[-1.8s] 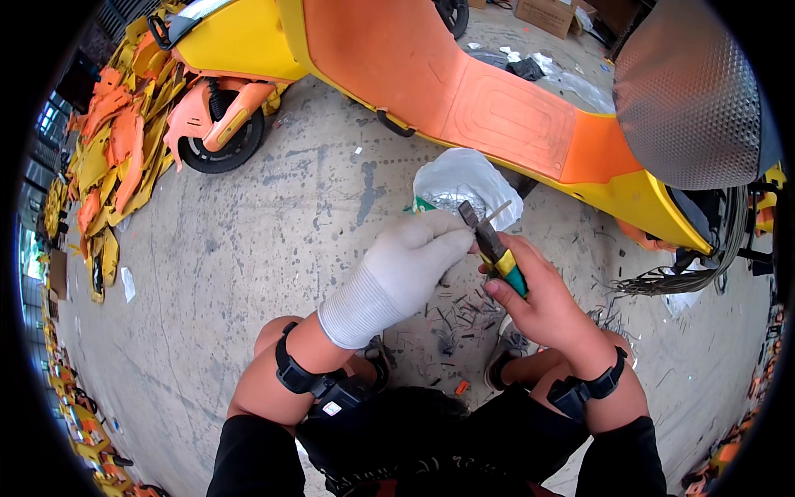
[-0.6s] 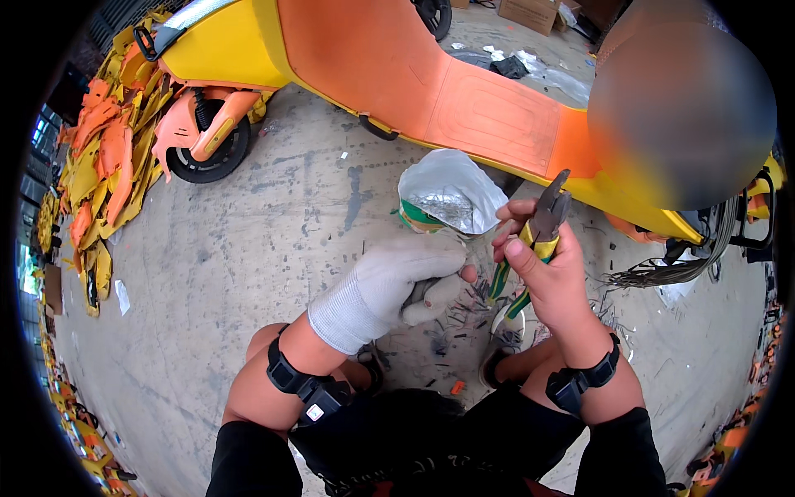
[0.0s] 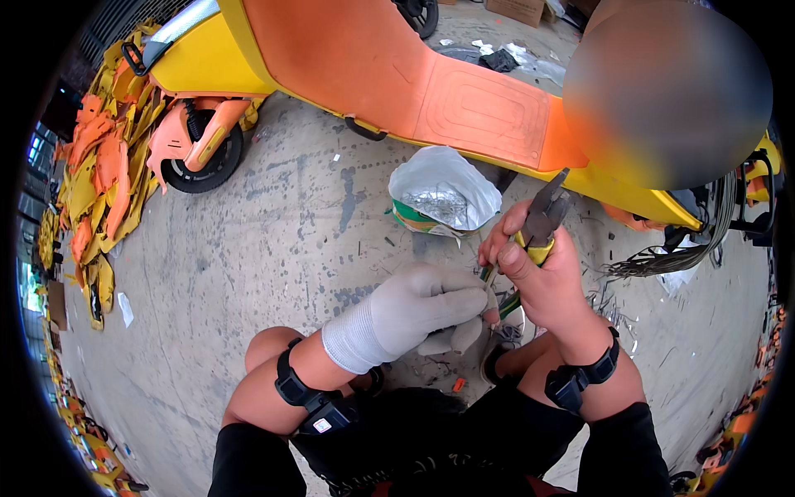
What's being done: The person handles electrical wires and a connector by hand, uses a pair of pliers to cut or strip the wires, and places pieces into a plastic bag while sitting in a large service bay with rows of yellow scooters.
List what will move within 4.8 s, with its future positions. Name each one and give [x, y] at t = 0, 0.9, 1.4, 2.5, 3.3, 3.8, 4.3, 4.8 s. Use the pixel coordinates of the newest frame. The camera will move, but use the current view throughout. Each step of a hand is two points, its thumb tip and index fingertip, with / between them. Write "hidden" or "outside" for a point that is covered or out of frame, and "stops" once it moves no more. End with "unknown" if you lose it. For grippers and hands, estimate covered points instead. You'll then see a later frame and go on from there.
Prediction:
pliers with green and yellow handles: [534, 244] [501, 259] [483, 294] [494, 290] [501, 308] [529, 285] [503, 258] [509, 193]
short grey cable with red inner wire: [489, 276] [467, 266] [452, 281] [452, 287] [453, 311] [424, 251] [398, 198] [440, 175]
left hand: [480, 298]/[483, 322] [441, 286]/[441, 275] [430, 292]/[442, 295] [423, 288]/[441, 280] [423, 303]/[437, 304] [333, 253]/[347, 241] [389, 214]/[391, 208] [441, 201]/[447, 204]
right hand: [499, 251]/[506, 229] [471, 249]/[481, 254] [487, 288]/[462, 271] [462, 295]/[459, 298] [460, 323]/[466, 316] [488, 299]/[494, 299] [474, 251]/[467, 240] [504, 175]/[474, 158]

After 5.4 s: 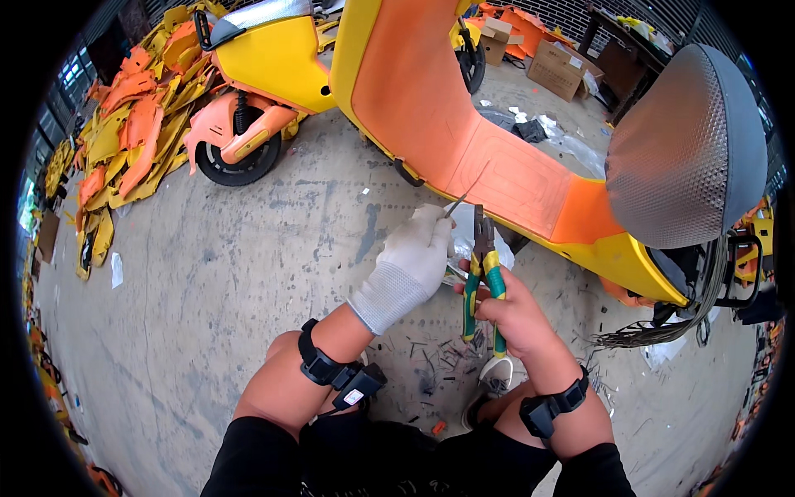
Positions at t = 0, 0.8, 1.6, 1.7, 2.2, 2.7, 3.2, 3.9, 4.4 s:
short grey cable with red inner wire: [456, 204] [485, 238] [485, 244] [486, 243] [489, 241] stops
left hand: [446, 222]/[443, 225] [456, 252]/[451, 253] [459, 262]/[449, 263] [457, 261]/[451, 260] [457, 263]/[457, 258] stops
right hand: [479, 309]/[466, 265] [481, 315]/[479, 252] [488, 316]/[478, 260] [489, 314]/[479, 260] [488, 316]/[478, 262] [480, 312]/[470, 288] stops

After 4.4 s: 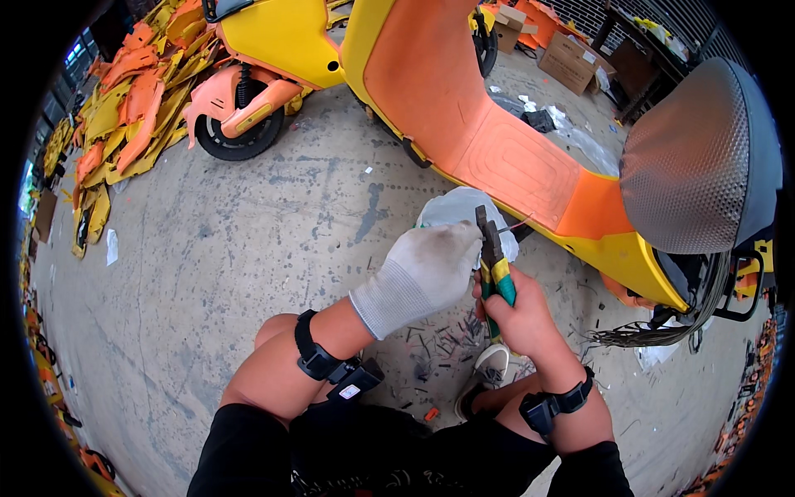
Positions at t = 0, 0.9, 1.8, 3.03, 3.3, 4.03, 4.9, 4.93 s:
left hand: [472, 250]/[470, 248] [469, 251]/[468, 247] [481, 242]/[481, 259] [478, 249]/[482, 267] [481, 248]/[481, 268] [481, 250]/[471, 273] stops
right hand: [487, 299]/[478, 282] [491, 302]/[479, 285] [488, 298]/[487, 245] [486, 290]/[481, 264] [486, 295]/[480, 263] [477, 287]/[478, 270] [476, 286]/[478, 278] [476, 286]/[479, 278]

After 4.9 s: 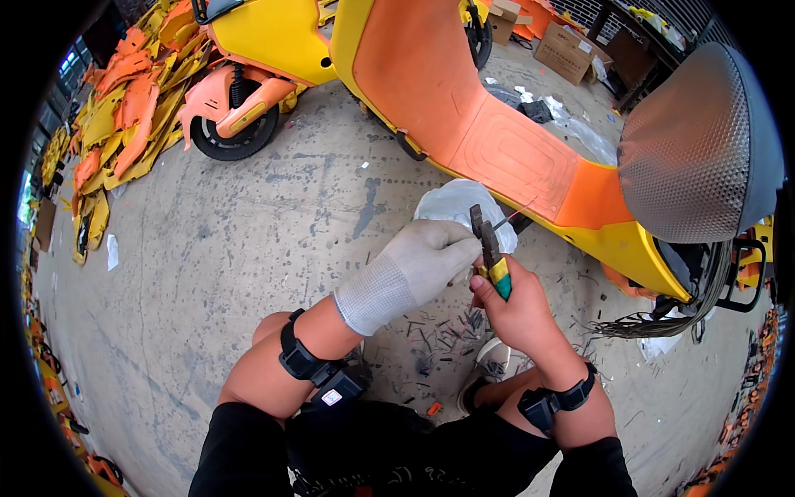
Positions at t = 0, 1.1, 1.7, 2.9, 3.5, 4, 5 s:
pliers with green and yellow handles: [492, 260] [493, 253] [498, 249] [526, 254] [499, 261] [495, 260] [522, 284]
short grey cable with red inner wire: [502, 222] [506, 230] [489, 220] [527, 228] [480, 248] [471, 250] [502, 265]
left hand: [473, 245]/[466, 266] [466, 229]/[469, 237] [465, 228]/[473, 225] [455, 275]/[456, 274] [466, 258]/[461, 241] [455, 232]/[453, 234] [490, 267]/[484, 286]
right hand: [473, 279]/[476, 271] [475, 279]/[481, 237] [486, 273]/[485, 238] [523, 237]/[515, 239] [475, 269]/[486, 249] [477, 270]/[487, 240] [516, 242]/[510, 262]

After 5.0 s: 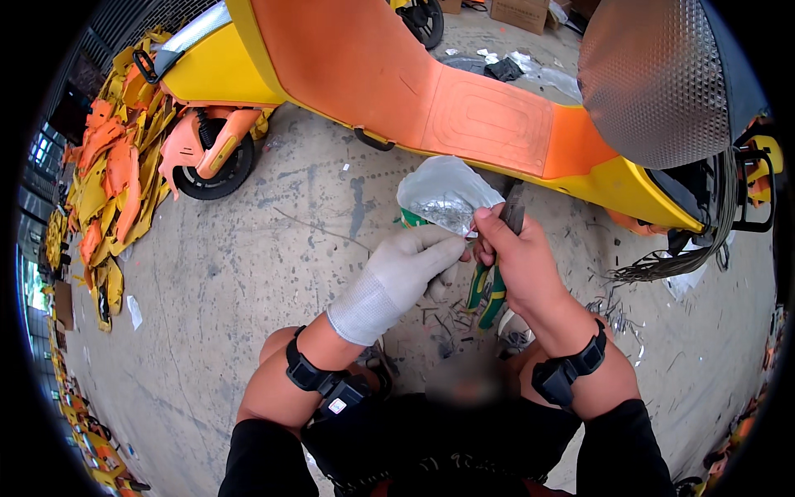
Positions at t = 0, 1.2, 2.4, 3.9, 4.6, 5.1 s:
pliers with green and yellow handles: [499, 252] [512, 239] [501, 242] [495, 256] [502, 250] [510, 248]
left hand: [458, 243]/[460, 263] [451, 241]/[464, 248] [454, 244]/[462, 250] [444, 239]/[448, 241] [454, 247]/[461, 259] [441, 247]/[447, 261]
right hand: [483, 210]/[482, 232] [486, 213]/[478, 222] [470, 222]/[465, 231] [469, 253]/[461, 229] [473, 251]/[479, 244] [487, 250]/[490, 238]

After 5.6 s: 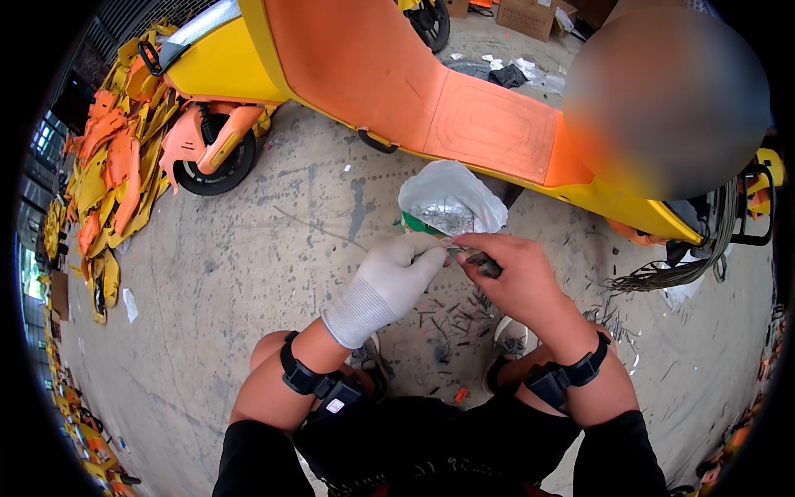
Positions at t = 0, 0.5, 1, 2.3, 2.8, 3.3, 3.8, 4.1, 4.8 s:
pliers with green and yellow handles: [488, 266] [495, 263] [516, 242] [486, 268] [488, 278] [495, 275] [528, 250] [516, 253] [497, 274]
short grey cable with red inner wire: [453, 247] [459, 254] [388, 181] [453, 254] [453, 271] [459, 270] [497, 238] [483, 249] [459, 272]
left hand: [439, 250]/[438, 257] [439, 251]/[448, 267] [377, 200]/[393, 210] [447, 259]/[448, 267] [447, 276]/[437, 282] [439, 273]/[436, 275] [390, 263]/[389, 260] [398, 267]/[393, 251] [441, 282]/[447, 273]
right hand: [470, 265]/[461, 242] [470, 269]/[469, 258] [488, 244]/[494, 237] [466, 272]/[466, 261] [487, 286]/[469, 273] [499, 280]/[482, 263] [499, 253]/[505, 243] [490, 256]/[495, 246] [463, 281]/[466, 288]

